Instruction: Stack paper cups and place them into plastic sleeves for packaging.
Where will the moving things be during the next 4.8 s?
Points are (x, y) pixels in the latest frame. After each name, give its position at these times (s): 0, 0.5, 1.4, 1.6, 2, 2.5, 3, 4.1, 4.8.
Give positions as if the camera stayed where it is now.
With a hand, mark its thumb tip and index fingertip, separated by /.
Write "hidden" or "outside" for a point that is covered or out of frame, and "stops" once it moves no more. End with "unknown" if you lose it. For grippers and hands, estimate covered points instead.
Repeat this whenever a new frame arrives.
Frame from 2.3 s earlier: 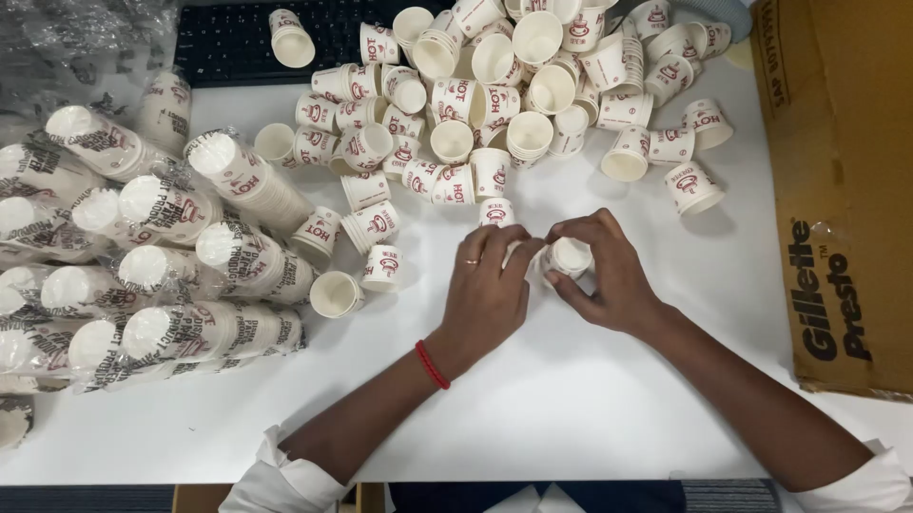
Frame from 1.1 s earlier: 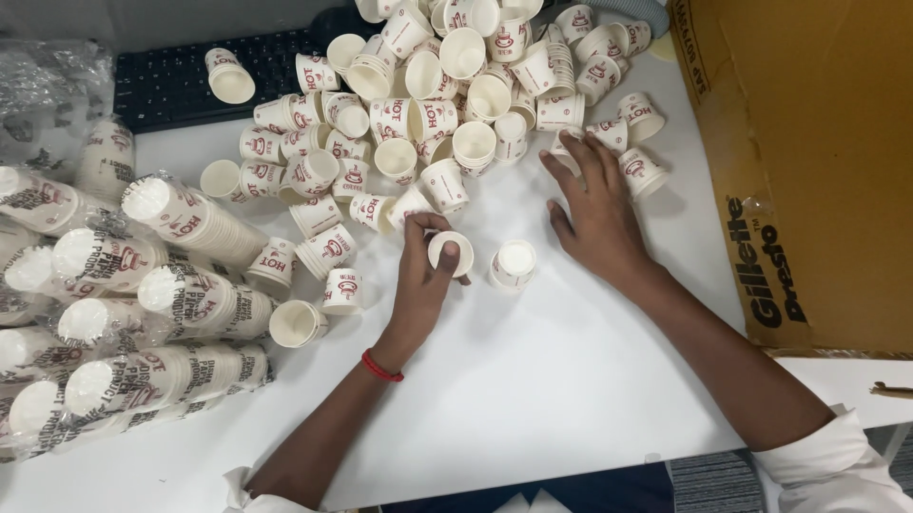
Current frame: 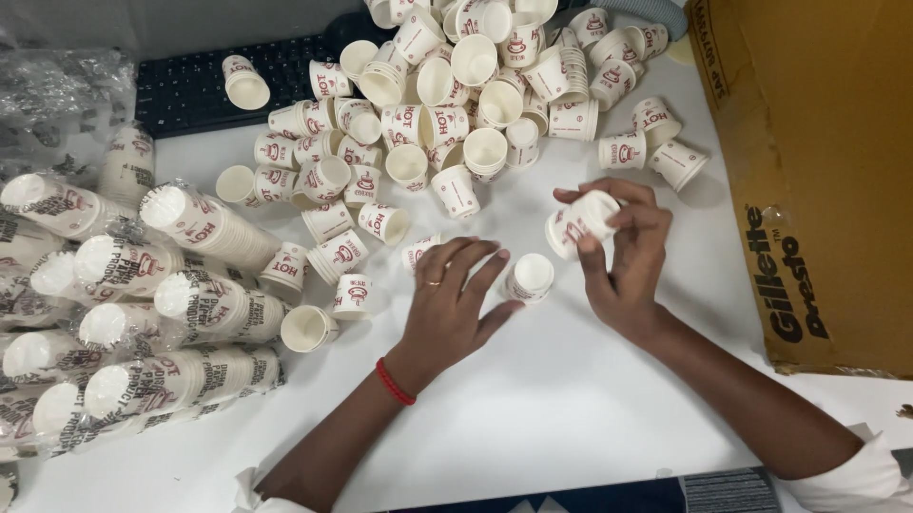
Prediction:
white paper cup: (582, 224) (513, 274) hidden hidden hidden hidden hidden hidden hidden
white paper cup: (455, 191) (455, 191) (455, 191) (441, 191) (468, 219) (496, 276) hidden hidden hidden
white paper cup: (524, 141) (524, 141) (524, 141) (524, 141) (524, 141) (532, 171) (523, 176) (523, 268) hidden
left hand: (518, 303)/(501, 254) (456, 282)/(419, 240) (455, 237)/(469, 200) (466, 226)/(446, 191) (484, 230)/(457, 203) (507, 281)/(498, 243) (579, 262)/(643, 245) (532, 317)/(505, 246) (378, 268)/(369, 215)
right hand: (581, 235)/(611, 216) (503, 301)/(516, 257) (556, 272)/(530, 229) (577, 190)/(554, 191) (518, 191)/(513, 135) (523, 187)/(532, 161) (519, 194)/(526, 158) (509, 300)/(516, 253) (505, 313)/(499, 250)

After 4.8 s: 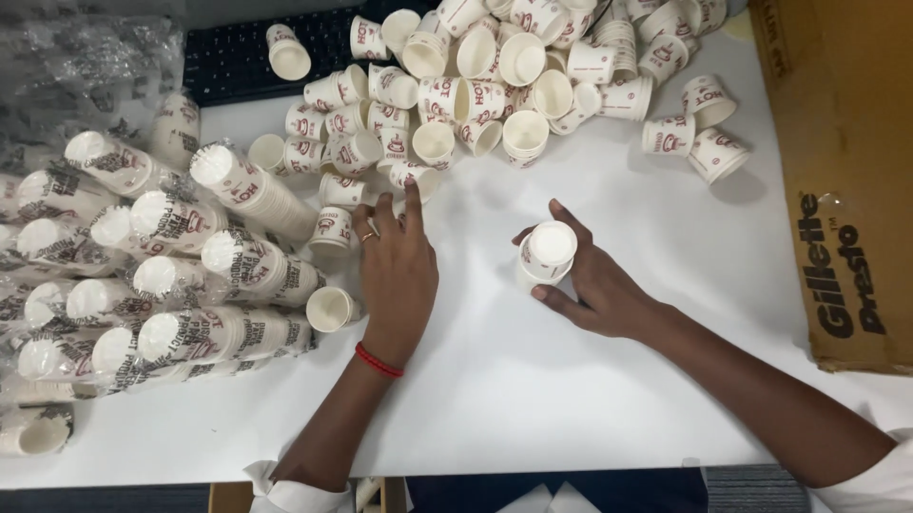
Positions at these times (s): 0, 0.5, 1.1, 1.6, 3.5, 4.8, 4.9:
few nested paper cups: (368, 224) (521, 235) hidden hidden hidden hidden hidden
white paper cup: (414, 178) (414, 178) (414, 178) (485, 200) hidden hidden hidden
white paper cup: (668, 135) (668, 135) (668, 135) (668, 135) (668, 135) (570, 224) (563, 230)
left hand: (414, 238)/(408, 186) (536, 247)/(508, 196) (469, 208)/(445, 176) (504, 219)/(478, 174) unknown
right hand: (536, 290)/(534, 227) (526, 288)/(532, 231) (549, 271)/(545, 218) (592, 198)/(572, 212) (535, 284)/(528, 247) (588, 245)/(609, 194) (563, 260)/(556, 218)

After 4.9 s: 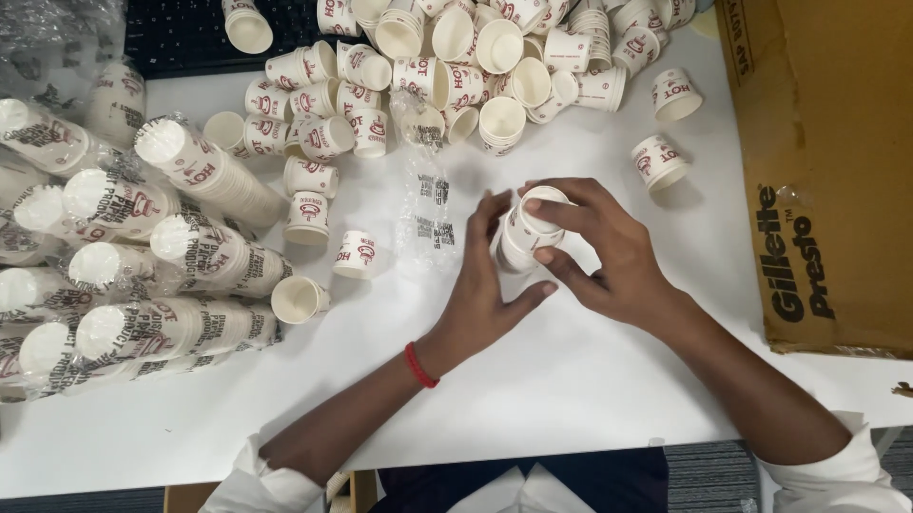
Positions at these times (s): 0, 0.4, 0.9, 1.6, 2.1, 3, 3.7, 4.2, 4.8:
stack of paper cups: (528, 232) (531, 233) (531, 233) (531, 233) (531, 233) (546, 238) (541, 258) (526, 279) (546, 293)
clear printed plastic sleeve: (425, 178) (421, 181) (477, 253) (673, 271) (689, 120) (552, 231) (538, 252) (525, 278) (548, 286)
left hand: (550, 284)/(499, 202) (405, 271)/(413, 235) (434, 348)/(439, 336) (439, 310)/(496, 294) (523, 207)/(531, 174) (516, 287)/(506, 244) (544, 334)/(520, 338) (581, 357)/(566, 355) (546, 341)/(544, 297)
right hand: (538, 245)/(534, 200) (546, 302)/(539, 310) (518, 305)/(455, 284) (578, 310)/(566, 261) (632, 201)/(625, 169) (548, 290)/(554, 249) (565, 308)/(590, 313) (601, 310)/(616, 311) (597, 338)/(598, 323)

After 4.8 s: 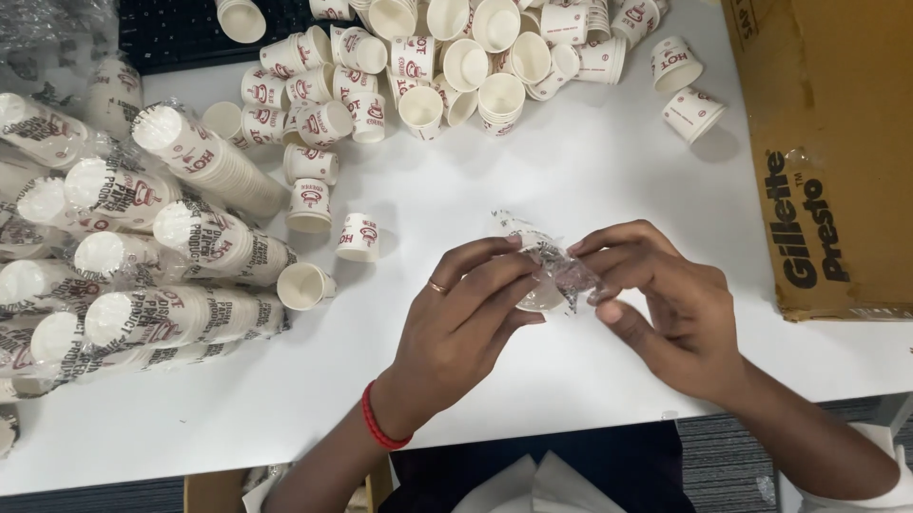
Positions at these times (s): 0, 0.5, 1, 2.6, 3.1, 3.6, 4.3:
stack of paper cups: (539, 271) (524, 265) (485, 272) (168, 375) stops
clear printed plastic sleeve: (542, 264) (525, 259) (487, 271) (168, 375) stops
clear printed plastic sleeve: hidden hidden hidden hidden hidden (237, 30) (271, 5)
left hand: (542, 319)/(537, 275) (557, 320)/(524, 281) (500, 380)/(466, 373) unknown
right hand: (594, 315)/(594, 299) (561, 298)/(544, 287) (547, 216)/(538, 235) (454, 374)/(440, 362) (458, 370)/(442, 362) (476, 347)/(458, 335) (495, 206)/(492, 175)

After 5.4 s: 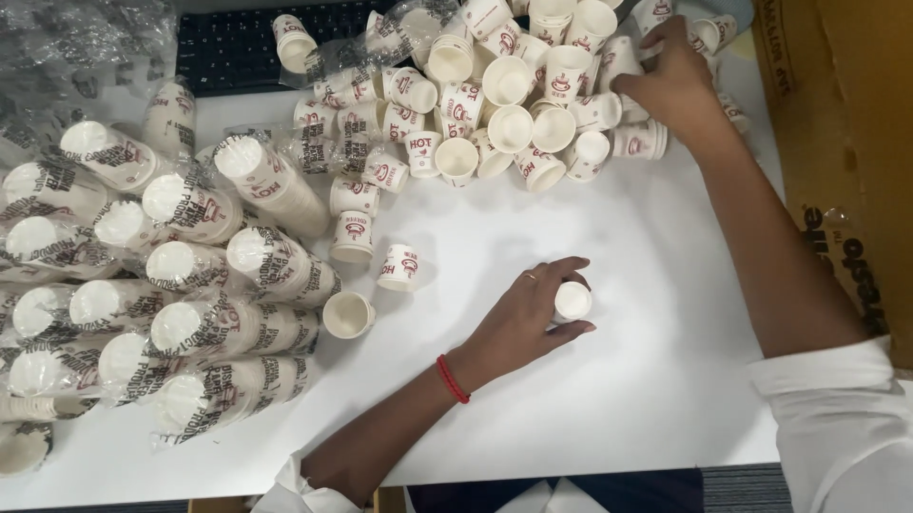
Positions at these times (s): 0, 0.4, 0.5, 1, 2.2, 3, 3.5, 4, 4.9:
stack of paper cups: (572, 302) (557, 295) (566, 297) (566, 298) (571, 297) (572, 293) (575, 288) (573, 292) (577, 276)
few nested paper cups: (622, 74) (615, 222) (594, 254) hidden hidden hidden hidden hidden hidden
white paper cup: hidden hidden hidden (611, 267) (611, 267) (611, 267) (611, 267) (621, 246) hidden
white paper cup: hidden hidden hidden hidden (629, 72) (607, 284) hidden hidden hidden
white paper cup: (733, 114) (733, 114) (733, 114) (733, 114) (733, 114) (733, 114) (733, 114) (733, 114) (723, 173)
left hand: (592, 332)/(584, 264) (588, 326)/(552, 233) (590, 334)/(549, 232) (590, 338)/(559, 244) (592, 330)/(574, 271) (593, 336)/(562, 257) (595, 357)/(552, 234) (590, 330)/(549, 235) (592, 334)/(550, 237)
right hand: (619, 87)/(651, 38) (614, 249)/(632, 169) (588, 294)/(610, 209) (632, 201)/(642, 167) (611, 89)/(651, 34) (605, 317)/(612, 242) (631, 280)/(608, 241) (612, 264)/(606, 206) (707, 183)/(732, 151)

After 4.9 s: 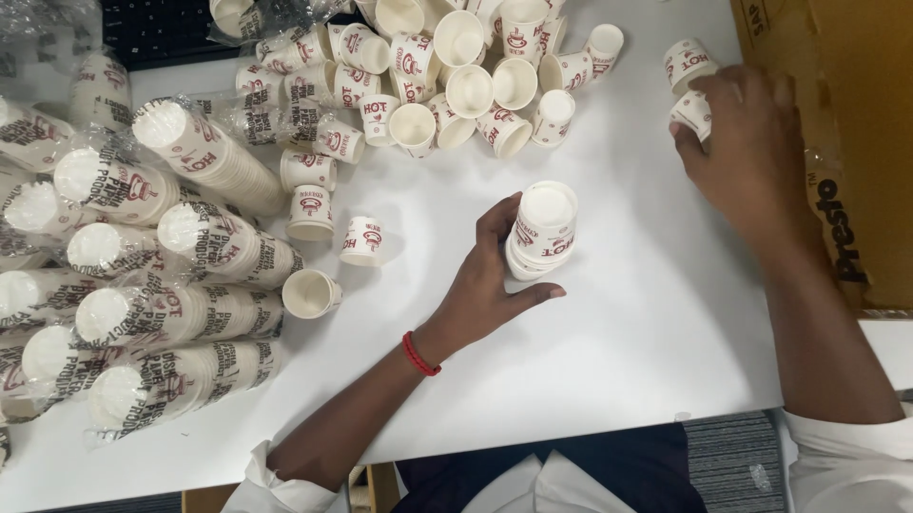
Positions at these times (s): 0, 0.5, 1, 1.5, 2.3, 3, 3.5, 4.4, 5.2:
clear printed plastic sleeve: (278, 120) (278, 120) (278, 120) (278, 120) (260, 118) (376, 228) (369, 249) (491, 325) (631, 450)
white paper cup: (693, 114) (638, 160) hidden hidden hidden hidden hidden hidden hidden
left hand: (562, 293)/(512, 195) (561, 293)/(514, 194) (564, 291)/(521, 197) (481, 299)/(479, 224) (312, 116)/(290, 97) (395, 271)/(392, 252) (389, 311)/(382, 301) (489, 422)/(498, 394) (495, 423)/(501, 414)
right hand: (674, 125)/(699, 87) (623, 188)/(654, 115) (587, 257)/(576, 195) (561, 189)/(565, 141) (548, 215)/(536, 177) (584, 235)/(580, 234) (492, 381)/(473, 368) (532, 381)/(494, 372) (582, 402)/(508, 368)

